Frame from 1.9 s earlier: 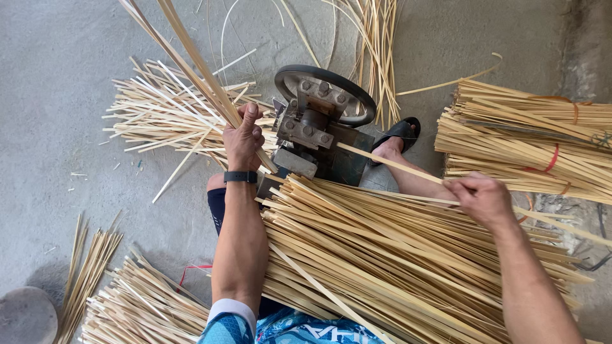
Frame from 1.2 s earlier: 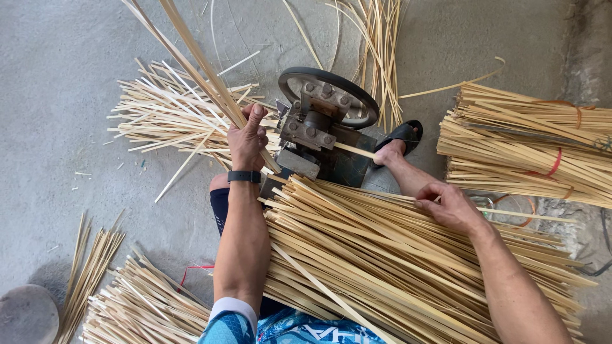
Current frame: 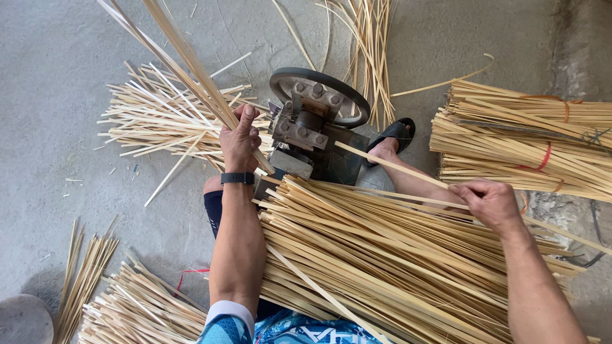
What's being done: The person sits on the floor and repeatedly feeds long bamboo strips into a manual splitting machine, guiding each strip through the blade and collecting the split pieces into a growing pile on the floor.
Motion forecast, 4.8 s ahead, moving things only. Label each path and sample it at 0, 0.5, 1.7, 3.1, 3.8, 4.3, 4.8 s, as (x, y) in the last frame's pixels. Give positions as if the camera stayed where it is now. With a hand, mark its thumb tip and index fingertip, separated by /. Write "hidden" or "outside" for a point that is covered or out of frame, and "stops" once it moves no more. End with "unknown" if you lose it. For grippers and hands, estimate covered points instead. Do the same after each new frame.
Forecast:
bunch of split bamboo strips: (201, 81) (205, 84) (208, 91) (141, 93) (200, 69) (80, 89) (318, 64)
long bamboo strip: (464, 193) (402, 177) hidden hidden hidden hidden hidden
long bamboo strip: hidden hidden hidden hidden hidden (141, 93) (387, 136)
left hand: (248, 107)/(249, 109) (249, 107)/(253, 109) (253, 109)/(256, 109) (179, 107)/(191, 116) (236, 88)/(241, 92) (129, 87)/(141, 101) (335, 155)/(348, 151)
right hand: (455, 190)/(453, 189) (414, 184)/(415, 182) (421, 182)/(421, 184) (391, 189)/(391, 188) (388, 190)/(388, 187) (398, 168)/(400, 162) (374, 153)/(378, 116)

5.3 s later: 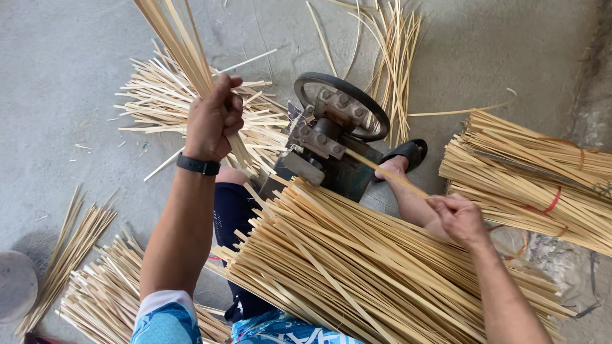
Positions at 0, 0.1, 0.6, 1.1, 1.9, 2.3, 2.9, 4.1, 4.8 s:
bunch of split bamboo strips: (189, 55) (195, 65) (226, 71) (230, 66) (231, 76) (259, 82) (201, 88) hidden (206, 66)
long bamboo strip: (426, 198) (415, 197) (354, 166) (232, 83) hidden hidden hidden hidden hidden
left hand: (221, 75)/(240, 83) (231, 88)/(244, 94) (262, 97)/(269, 101) (258, 93)/(270, 99) (269, 113)/(267, 116) (281, 120)/(279, 127) (222, 122)/(222, 131) unknown
right hand: (431, 204)/(429, 199) (418, 205)/(418, 202) (398, 194)/(399, 189) (396, 209)/(393, 206) (400, 214)/(400, 212) (401, 215)/(400, 214) (403, 211)/(402, 211) (439, 144)/(473, 108) (430, 212)/(430, 207)

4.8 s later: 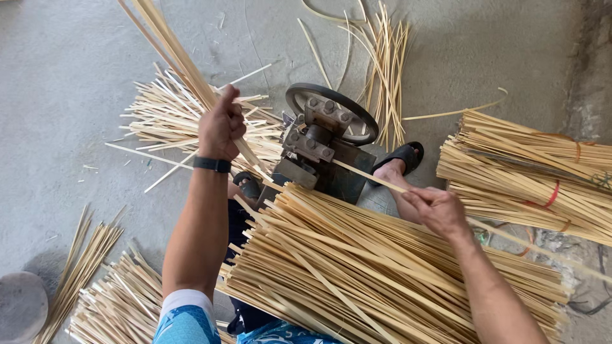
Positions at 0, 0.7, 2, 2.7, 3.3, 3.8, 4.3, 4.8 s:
bunch of split bamboo strips: (186, 67) (212, 84) (197, 82) (191, 82) (181, 59) (138, 51) (222, 48) (391, 43)
long bamboo strip: (445, 208) (275, 129) hidden hidden hidden hidden hidden hidden
long bamboo strip: hidden hidden (426, 210) (225, 96) (215, 76) (255, 97) (310, 124) (389, 163)
left hand: (228, 87)/(237, 94) (250, 110)/(260, 112) (238, 110)/(246, 124) (239, 102)/(247, 103) (233, 78)/(238, 84) (224, 91)/(227, 96) unknown
right hand: (407, 196)/(408, 191) (383, 205)/(383, 199) (390, 196)/(390, 192) (387, 191)/(389, 187) (391, 198)/(392, 191) (432, 225)/(433, 217) (396, 205)/(397, 194) (385, 167)/(388, 157)

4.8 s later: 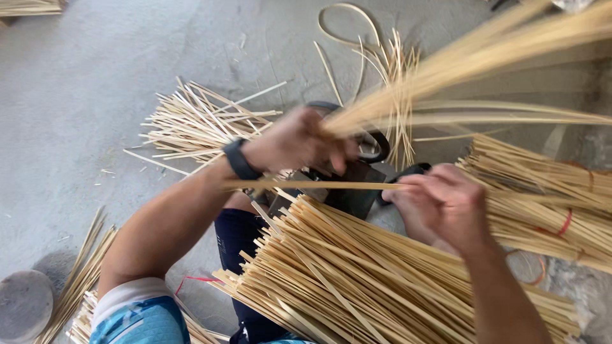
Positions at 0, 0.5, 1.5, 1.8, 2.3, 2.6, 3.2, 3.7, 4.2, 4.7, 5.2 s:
bunch of split bamboo strips: (421, 76) (207, 75) (282, 88) (333, 84) (185, 92) (219, 89) (216, 88) (208, 95) (238, 90) (240, 85) (431, 87)
long bamboo strip: (411, 187) (456, 235) hidden hidden hidden hidden hidden hidden hidden hidden hidden
long bamboo strip: hidden hidden (378, 256) (423, 251) (445, 234) (372, 196) (240, 112) hidden hidden hidden hidden
long bamboo strip: hidden hidden hidden hidden hidden hidden hidden (427, 247) (412, 224) (284, 125) hidden
left hand: (329, 150)/(345, 152) (247, 104)/(248, 111) (299, 163)/(303, 141) (280, 137)/(286, 133) (226, 121)/(234, 124) (265, 133)/(263, 133) (237, 100)/(253, 109) (228, 107)/(241, 114) (274, 130)/(270, 128) (263, 113)/(268, 122) (402, 126)/(411, 113)
right hand: (407, 190)/(410, 181) (421, 223)/(423, 224) (397, 267)/(394, 262) (426, 252)/(420, 247) (406, 214)/(405, 212) (392, 209)/(392, 207) (396, 245)/(395, 243) (416, 246)/(414, 239) (391, 216)/(391, 211) (406, 243)/(406, 239) (470, 151)/(463, 106)

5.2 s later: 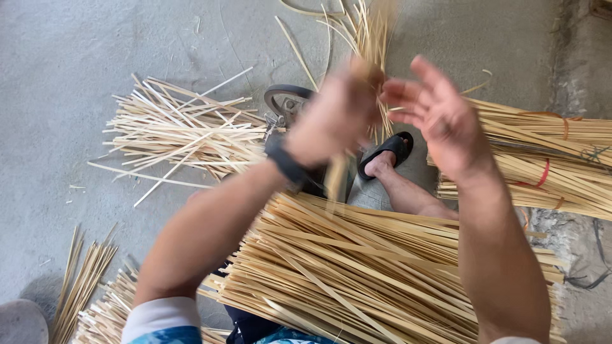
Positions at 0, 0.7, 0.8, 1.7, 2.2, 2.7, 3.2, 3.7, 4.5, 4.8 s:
bunch of split bamboo strips: (368, 57) (440, 69) (414, 59) (372, 85) stops
large loose bundle of bamboo strips: (387, 275) (387, 275) (387, 275) (387, 275) (392, 292) (380, 290) (382, 279) (369, 277) stops
long bamboo strip: hidden hidden hidden hidden hidden hidden hidden (404, 211) (257, 143) (171, 100)
left hand: (361, 101)/(369, 85) (371, 257)/(355, 217) (367, 255)/(348, 225) (359, 264)/(372, 254) (351, 320)/(334, 253) (273, 264)/(233, 210) (241, 249)/(228, 201) (214, 122)/(226, 126) (231, 125)/(242, 122) (220, 120)/(233, 118)
right hand: (430, 121)/(418, 70) (442, 68)/(440, 69) (409, 94)/(409, 94) (365, 218)/(355, 203) (368, 236)/(382, 217) (357, 229)/(360, 222) (366, 218)/(366, 208) (389, 211)/(390, 208) (377, 207)/(379, 197) (392, 214)/(392, 211)

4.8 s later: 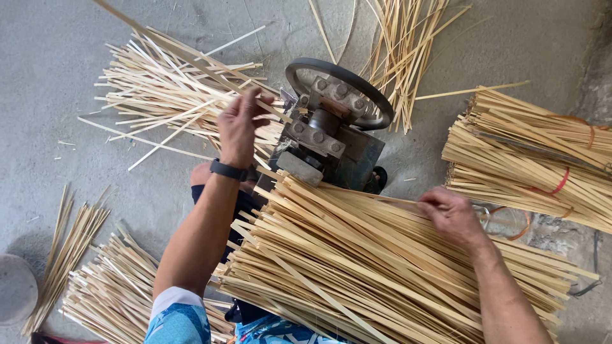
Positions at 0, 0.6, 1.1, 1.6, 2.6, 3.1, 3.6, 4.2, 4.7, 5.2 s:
long bamboo strip: (196, 62) (198, 33) (230, 66) (225, 65) (216, 70) (238, 63) (204, 64) (134, 79) (140, 101) (143, 101)
long bamboo strip: hidden (441, 195) (392, 183) hidden hidden hidden hidden hidden hidden hidden
long bamboo strip: hidden hidden hidden (435, 219) (454, 205) (388, 174) hidden hidden hidden hidden
long bamboo strip: hidden hidden hidden hidden (389, 180) (389, 180) (380, 192) hidden hidden (534, 117)
left hand: (248, 91)/(261, 90) (185, 15)/(193, 15) (268, 99)/(266, 97) (257, 100)/(256, 108) (249, 102)/(251, 108) (261, 99)/(267, 101) (238, 106)/(240, 106) (205, 124)/(207, 128) (206, 132)/(209, 131) (201, 125)/(202, 126)
right hand: (417, 207)/(417, 204) (427, 190)/(429, 186) (397, 193)/(397, 186) (416, 218)/(415, 214) (438, 200)/(438, 199) (410, 200)/(408, 187) (384, 202)/(376, 185) (373, 208)/(366, 197) (381, 198)/(379, 193) (527, 141)/(516, 136)

